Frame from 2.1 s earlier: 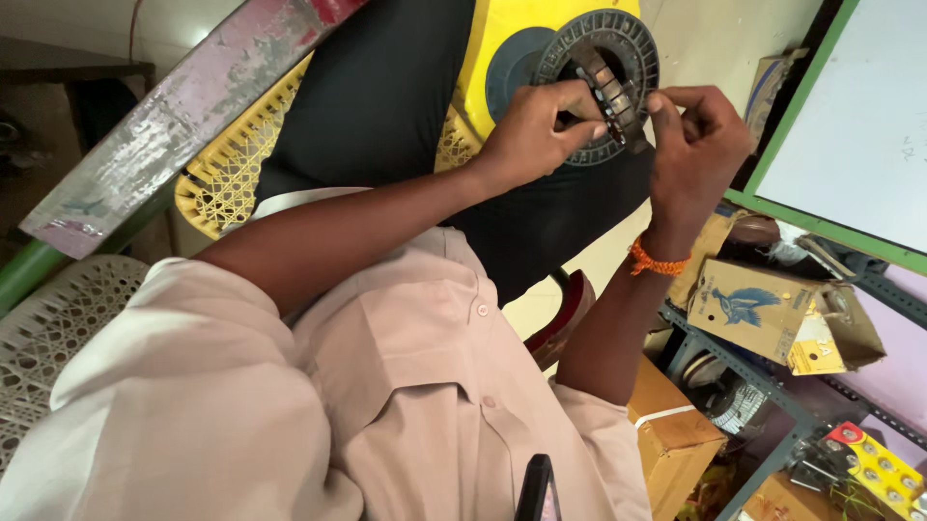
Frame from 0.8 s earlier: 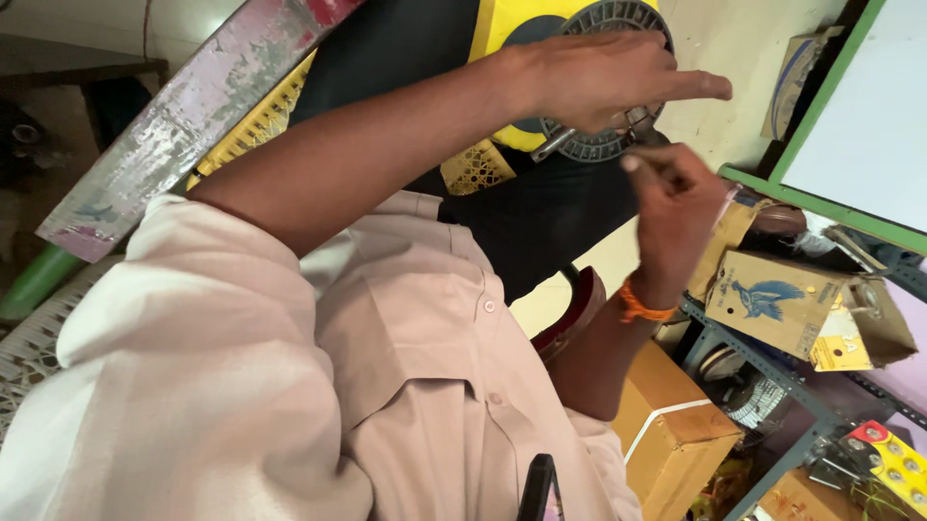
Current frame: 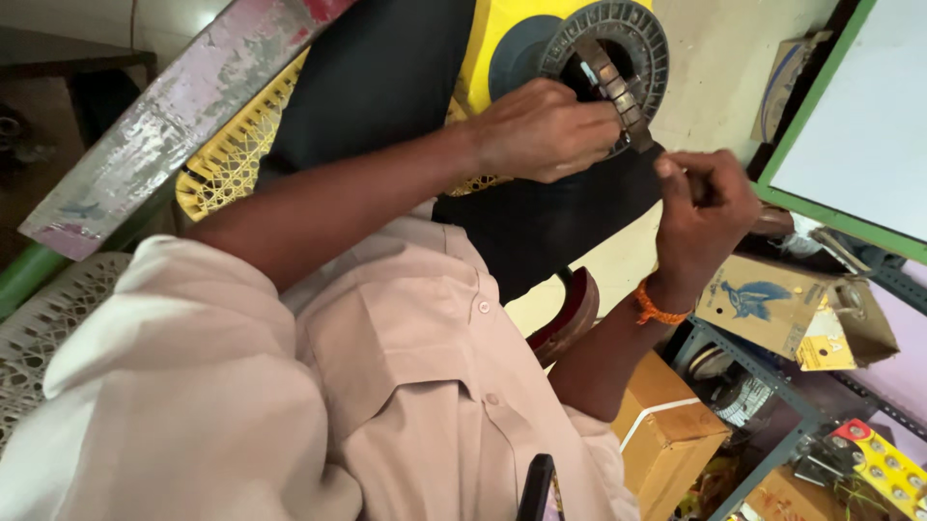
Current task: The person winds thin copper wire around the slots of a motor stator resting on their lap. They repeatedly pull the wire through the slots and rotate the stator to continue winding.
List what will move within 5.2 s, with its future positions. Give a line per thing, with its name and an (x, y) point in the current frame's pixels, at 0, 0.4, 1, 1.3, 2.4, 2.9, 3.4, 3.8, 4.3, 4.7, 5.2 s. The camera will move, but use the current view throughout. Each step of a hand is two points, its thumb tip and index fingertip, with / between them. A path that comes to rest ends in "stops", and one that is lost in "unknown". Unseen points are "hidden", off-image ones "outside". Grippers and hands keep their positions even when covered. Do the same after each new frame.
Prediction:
motor stator with shaft: (616, 93) (615, 94) (622, 113) (625, 122) (615, 92) (618, 85) (619, 89) (638, 136) (633, 124) (623, 131) (616, 87)
thin copper wire: (658, 156) (646, 113) (666, 142) (675, 156) (587, 185) (648, 109) (650, 109) (676, 157) (621, 169) (574, 169) (659, 97)
left hand: (598, 153)/(593, 140) (610, 130)/(600, 130) (633, 140)/(697, 128) (606, 106)/(725, 86) (575, 146)/(573, 140) (605, 124)/(591, 119) (608, 115)/(606, 110) (630, 112)/(707, 114) (622, 101)/(709, 102) (578, 147)/(592, 148) (600, 127)/(592, 121)
right hand: (659, 159)/(671, 166) (658, 89)/(662, 91) (679, 137)/(674, 142) (689, 166)/(686, 165) (592, 192)/(599, 184) (659, 87)/(663, 91) (661, 95)/(663, 100) (684, 162)/(680, 166) (625, 178)/(626, 172) (577, 180)/(585, 170) (673, 87)/(678, 89)

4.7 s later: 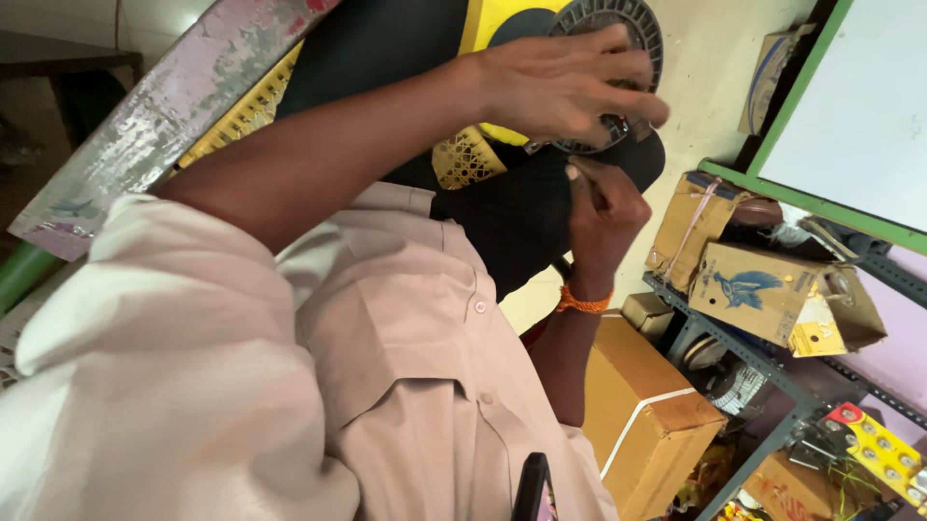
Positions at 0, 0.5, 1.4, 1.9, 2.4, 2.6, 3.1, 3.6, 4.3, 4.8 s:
motor stator with shaft: (617, 122) (609, 78) (630, 120) (629, 112) (630, 106) (628, 105) (612, 89) (607, 77) (615, 80) (627, 115)
thin copper wire: (569, 161) (652, 87) (675, 135) (611, 154) (623, 153) (587, 146) (582, 155) (645, 105) (652, 106) (654, 141)
left hand: (573, 139)/(586, 140) (594, 118)/(585, 113) (623, 93)/(709, 94) (605, 76)/(723, 70) (613, 87)/(707, 68) (617, 87)/(703, 74) (569, 121)/(580, 118) (590, 117)/(585, 105) (612, 119)/(623, 96) (620, 95)/(729, 79)
right hand: (572, 172)/(579, 161) (665, 78)/(670, 79) (684, 140)/(679, 145) (614, 163)/(619, 159) (627, 162)/(632, 152) (595, 161)/(593, 144) (586, 172)/(592, 154) (654, 80)/(654, 82) (662, 108)/(660, 108) (662, 151)/(660, 149)

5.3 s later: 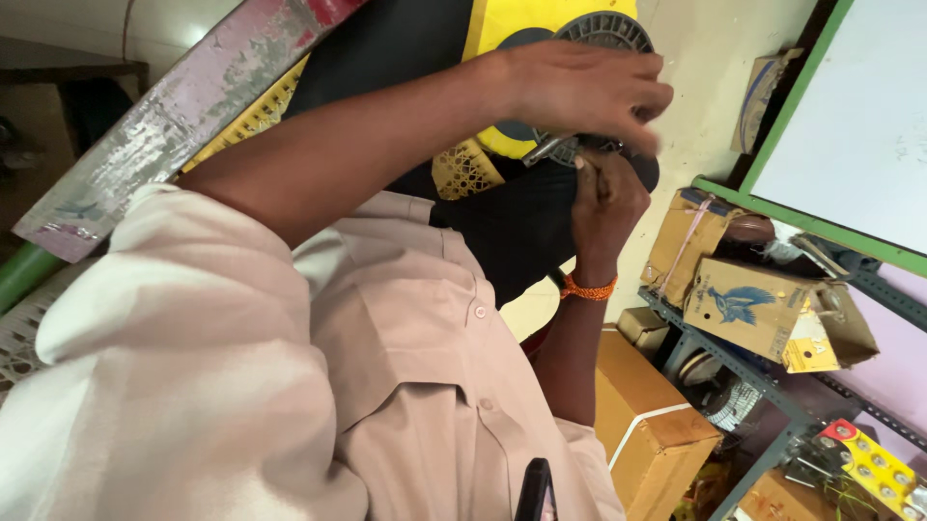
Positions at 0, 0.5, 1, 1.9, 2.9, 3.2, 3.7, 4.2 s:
motor stator with shaft: (605, 143) (604, 95) (605, 95) (624, 138) (616, 126) (602, 110) stops
thin copper wire: (578, 153) (638, 130) (638, 115) (662, 154) (565, 156) (551, 158) stops
left hand: (602, 134)/(639, 147) (590, 146)/(587, 130) (597, 134)/(584, 135) (622, 123)/(713, 115) (599, 137)/(668, 114) (576, 121)/(615, 98) (574, 113)/(625, 84) (587, 116)/(624, 102)
right hand: (580, 157)/(586, 152) (647, 132)/(653, 135) (646, 94)/(647, 100) (672, 158)/(665, 159) (569, 161)/(571, 151) (559, 162)/(559, 153) (554, 159)/(553, 151) (553, 156)/(552, 150)

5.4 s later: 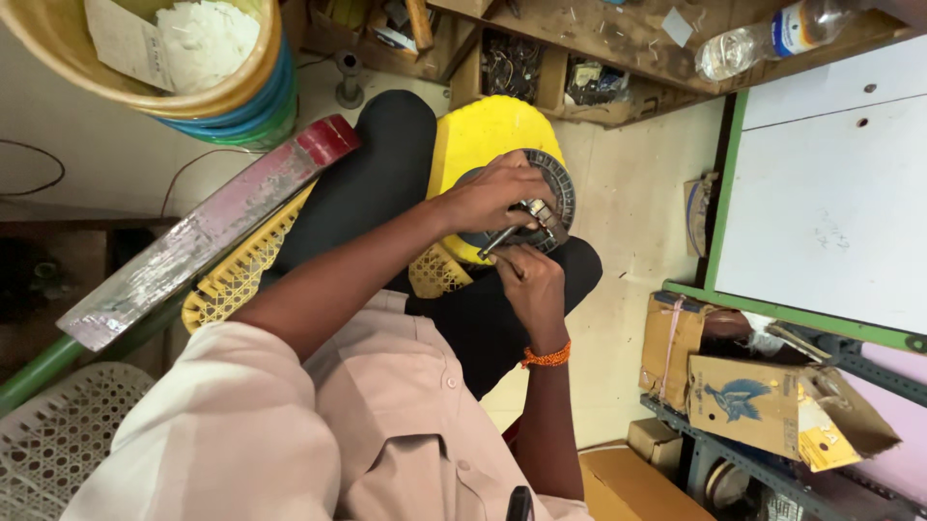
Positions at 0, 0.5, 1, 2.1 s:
right hand: (494, 258)/(495, 251) (494, 258)/(494, 250) (493, 256)/(492, 248) (587, 401)/(595, 383)

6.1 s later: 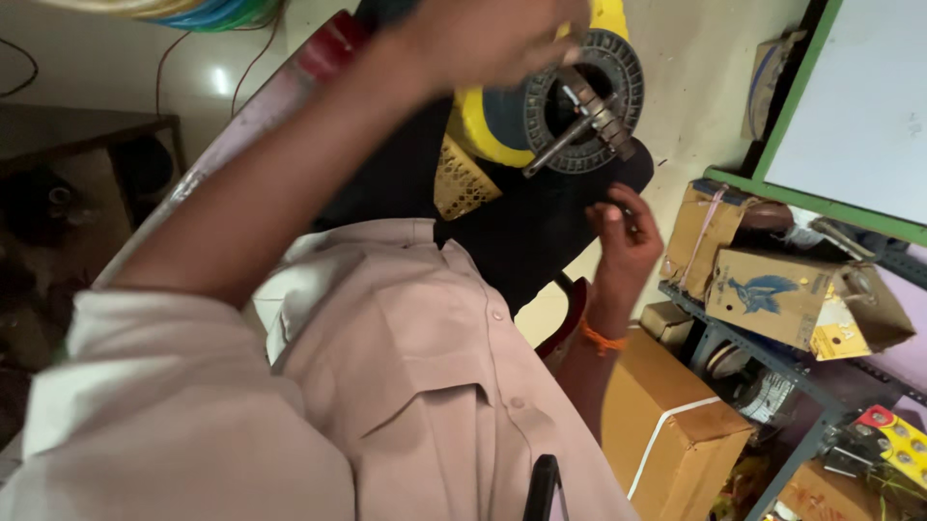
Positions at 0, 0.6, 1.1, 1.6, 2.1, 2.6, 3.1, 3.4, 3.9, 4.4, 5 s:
motor stator with shaft: (595, 111) (604, 99) (595, 100) (594, 106) (598, 105) (602, 105) (599, 100) (597, 99) (609, 122) (612, 124) (617, 124)
thin copper wire: hidden hidden hidden (575, 181) (616, 182) (642, 116) (624, 105) (628, 107) (647, 123) (662, 167) (638, 174)
left hand: (577, 60)/(577, 36) (545, 151)/(548, 143) (545, 140)/(537, 134) (549, 148)/(563, 149) (550, 150)/(570, 142) (591, 144)/(581, 141) (583, 133)/(581, 136) (584, 127)/(580, 130) (606, 143)/(614, 128) (595, 112)/(702, 71) (605, 124)/(683, 89)
right hand: (613, 208)/(618, 190) (631, 188)/(634, 174) (588, 154)/(596, 138) (581, 197)/(583, 190) (617, 188)/(620, 179) (651, 106)/(658, 106) (632, 99)/(634, 94) (637, 95)/(637, 93) (656, 121)/(653, 122) (683, 160)/(677, 160) (636, 177)/(638, 171)

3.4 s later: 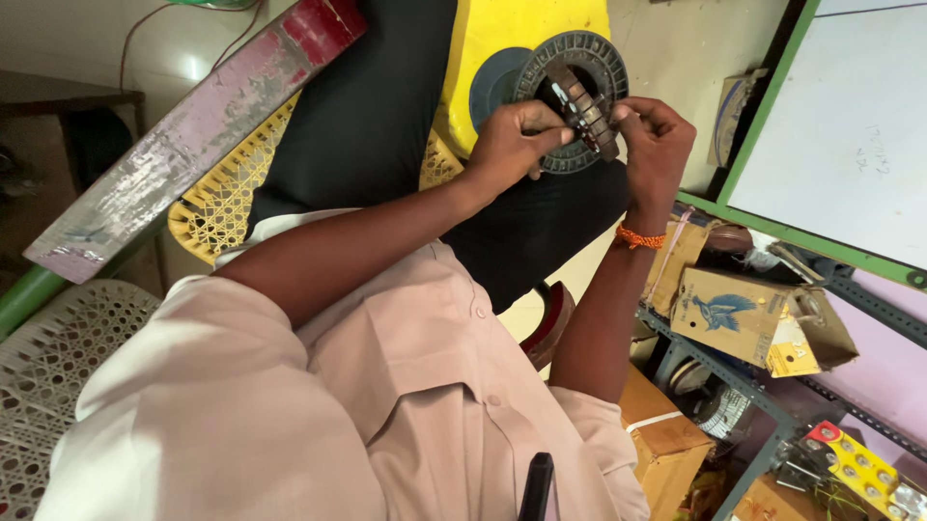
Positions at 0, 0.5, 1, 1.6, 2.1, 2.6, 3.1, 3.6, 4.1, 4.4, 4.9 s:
motor stator with shaft: (582, 109) (595, 127) (597, 132) (601, 133) (599, 132) (599, 129) (599, 132) (583, 108) (584, 104) (584, 106) (599, 144)
thin copper wire: (611, 119) (627, 138) (642, 178) (619, 182) (550, 160) (551, 161) (549, 154) (554, 178) (617, 128) (619, 111) (649, 159)
left hand: (568, 135)/(564, 138) (591, 149)/(600, 134) (580, 119)/(684, 86) (589, 132)/(665, 102) (581, 126)/(650, 106) (582, 124)/(638, 113) (576, 125)/(624, 123) (531, 150)/(543, 148) (559, 132)/(552, 120) (569, 136)/(566, 124) (592, 123)/(665, 124)
right hand: (620, 109)/(619, 106) (636, 136)/(632, 137) (661, 174)/(654, 174) (618, 185)/(619, 179) (564, 179)/(555, 153) (561, 180)/(556, 154) (561, 173)/(554, 149) (559, 197)/(558, 175) (625, 116)/(628, 114) (626, 107)/(631, 105) (658, 163)/(651, 165)

